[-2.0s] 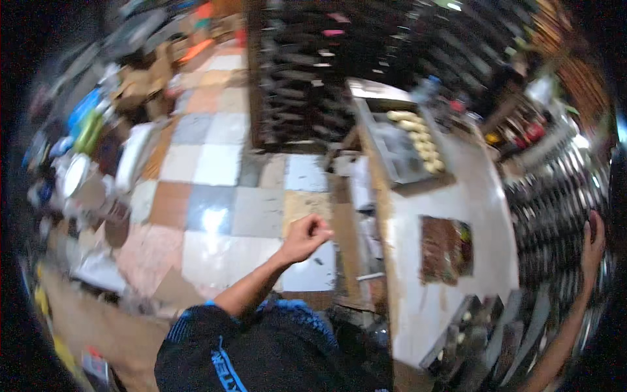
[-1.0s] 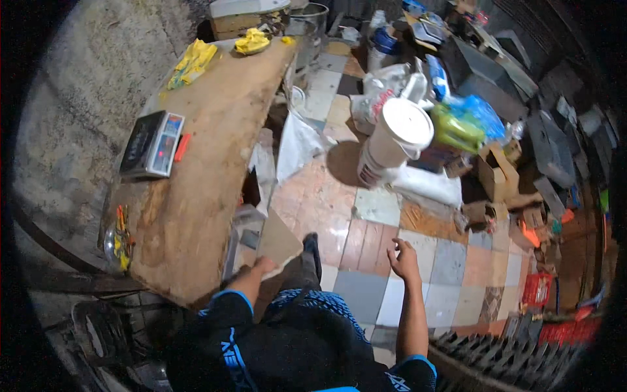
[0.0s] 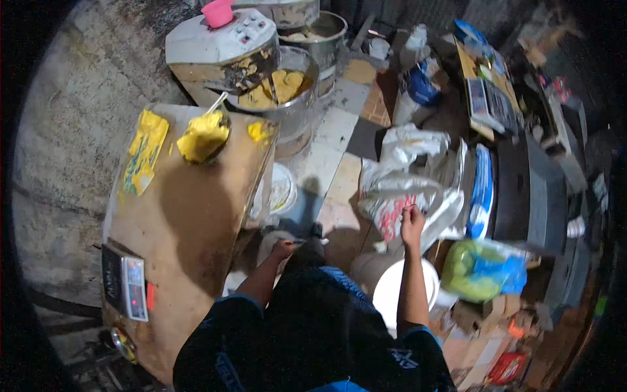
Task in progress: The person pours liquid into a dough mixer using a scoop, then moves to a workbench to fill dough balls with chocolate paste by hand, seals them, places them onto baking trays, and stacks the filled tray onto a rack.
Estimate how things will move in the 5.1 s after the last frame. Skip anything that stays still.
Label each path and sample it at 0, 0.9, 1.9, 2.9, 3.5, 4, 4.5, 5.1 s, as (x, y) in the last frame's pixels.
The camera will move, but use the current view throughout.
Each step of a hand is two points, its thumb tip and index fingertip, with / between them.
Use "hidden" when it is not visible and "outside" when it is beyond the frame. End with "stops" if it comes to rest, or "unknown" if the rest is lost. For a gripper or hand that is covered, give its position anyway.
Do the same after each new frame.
pink plastic scoop: (218, 13) (218, 13) (229, 4) (332, 19) (330, 22) stops
left hand: (296, 243)/(292, 242) (327, 125)/(321, 132) (333, 107)/(335, 109) (352, 87)/(349, 90) (354, 78)/(354, 82) stops
right hand: (407, 206)/(406, 209) (399, 62)/(398, 65) outside/(240, 4) (340, 12)/(341, 16) (341, 16)/(337, 18) (341, 25)/(336, 25) (335, 18)/(337, 22) (335, 18)/(339, 23)

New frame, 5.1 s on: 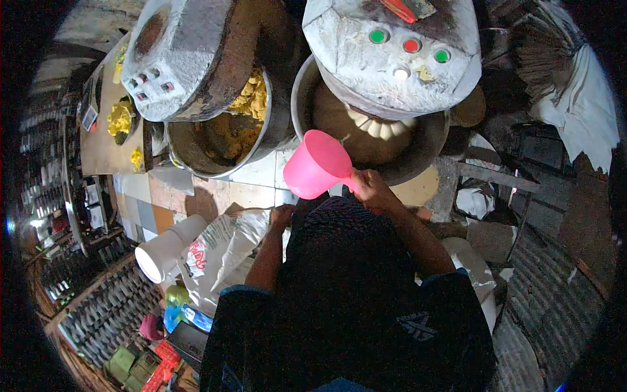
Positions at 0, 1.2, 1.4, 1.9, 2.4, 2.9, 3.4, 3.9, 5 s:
pink plastic scoop: (318, 164) (314, 167) (313, 169) (312, 171) (309, 172) (309, 173) (308, 174) (305, 176) (304, 178)
right hand: (351, 173)/(351, 180) (348, 174)/(348, 181) (346, 175)/(349, 188) (344, 179)/(348, 190) (345, 175)/(348, 187) (345, 177)/(342, 186) (343, 176)/(345, 190) (341, 181)/(340, 189) (340, 186)/(340, 191)

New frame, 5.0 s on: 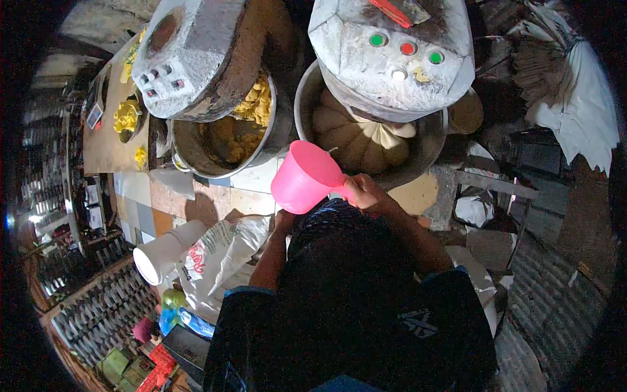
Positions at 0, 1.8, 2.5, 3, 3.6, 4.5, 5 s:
pink plastic scoop: (307, 176) (167, 20) hidden hidden hidden hidden hidden
left hand: (298, 207)/(295, 204) (247, 246)/(249, 246) (184, 206)/(190, 206) (154, 215)/(158, 218) (125, 221)/(128, 221) (110, 230)/(112, 232) (98, 232)/(101, 233)
right hand: (341, 183)/(341, 190) (176, 7)/(181, 13) (79, 97)/(80, 90) (77, 188)/(76, 187) (75, 174)/(74, 172) (94, 188)/(94, 183) (93, 185)/(96, 184)

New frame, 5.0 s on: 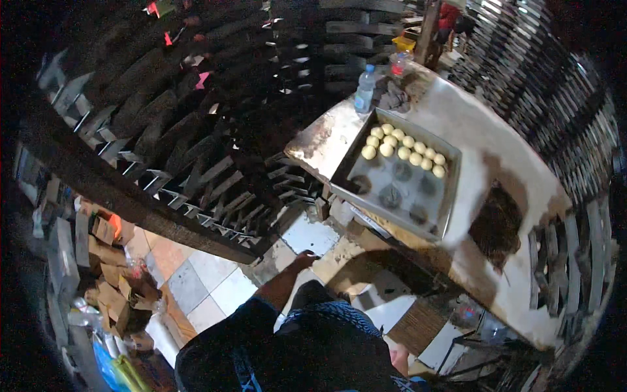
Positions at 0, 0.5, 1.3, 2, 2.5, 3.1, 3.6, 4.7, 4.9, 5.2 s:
dark metal baking tray with round marks: hidden hidden (237, 58) (422, 147) (523, 152) (554, 213) (516, 266) (540, 280) stops
stack of metal trays with buns: (568, 265) (568, 265) (568, 265) (568, 265) (577, 240) (572, 202) (563, 196) stops
left hand: (319, 255)/(315, 252) (268, 150)/(256, 148) (236, 109)/(217, 107) (264, 267)/(235, 246) (444, 251)/(430, 236) (517, 263)/(514, 260) (473, 281)/(460, 286) (486, 230)/(484, 225) (406, 164)/(397, 165) (408, 146)/(397, 148)
right hand: (401, 340)/(397, 340) (417, 324)/(416, 325) (504, 314)/(503, 314) (535, 306)/(533, 306) (526, 292)/(522, 296) (540, 237)/(541, 241) (554, 264)/(544, 266) (555, 292)/(557, 292) (544, 279)/(546, 276) (549, 258)/(550, 257)

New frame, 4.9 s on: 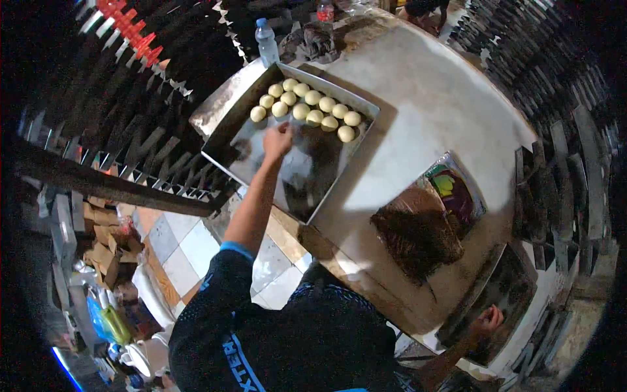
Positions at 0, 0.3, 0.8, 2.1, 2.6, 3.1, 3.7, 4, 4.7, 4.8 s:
pale dough ball: (301, 111) (303, 112) (423, 258) (325, 290) (334, 264) (389, 260) (390, 263) (331, 303) (260, 364) (275, 367)
thin metal spreading utensil: (430, 288) (430, 288) (430, 288) (428, 274) (404, 243) (402, 267) (430, 283) stops
left hand: (296, 126)/(292, 126) (312, 104)/(300, 106) (417, 279)/(424, 226) (319, 288)/(332, 277) (328, 259)/(333, 244) (375, 249)/(384, 249) (394, 278)/(387, 247) (329, 313)/(330, 270) (240, 370)/(270, 358) (260, 380)/(280, 365)
right hand: (493, 308)/(499, 304) (498, 291)/(502, 288) (414, 261)/(419, 246) (433, 286)/(439, 278) (412, 256)/(405, 239) (412, 276)/(409, 268) (390, 280)/(402, 265) (352, 316)/(359, 308) (271, 371)/(274, 369) (283, 376)/(286, 369)

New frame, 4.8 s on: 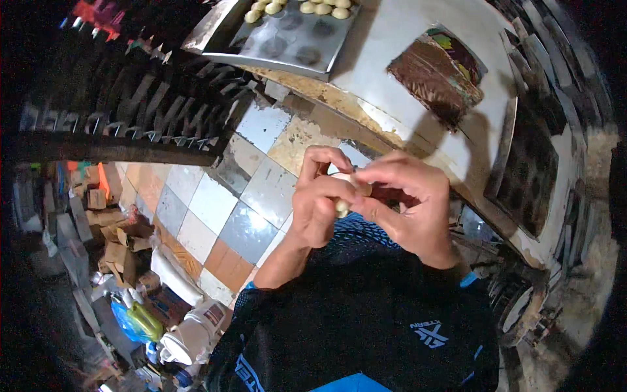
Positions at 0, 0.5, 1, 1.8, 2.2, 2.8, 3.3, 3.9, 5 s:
pale dough ball: (344, 193) (491, 155) (514, 168) hidden hidden (514, 154) stops
pale dough ball: (252, 16) (252, 16) (252, 16) (253, 16) (332, 3) (493, 114) (389, 143) (367, 104) (425, 88)
thin metal spreading utensil: (461, 131) (461, 131) (461, 131) (461, 131) (461, 131) (461, 131) (461, 131) (450, 130) (450, 118)
left hand: (330, 209)/(352, 177) (507, 168)/(503, 151) (490, 184)/(489, 175) (261, 13)/(252, 25) (336, 16)/(322, 0) (480, 120)/(479, 101) (385, 136)/(398, 139) (361, 101)/(365, 96) (408, 79)/(415, 83)
right hand: (361, 198)/(365, 175) (506, 171)/(505, 164) (519, 165)/(516, 160) (522, 151)/(528, 148) (475, 94)/(477, 90) (497, 113)/(484, 98) (408, 120)/(399, 112) (459, 129)/(455, 114) (457, 133)/(456, 115)

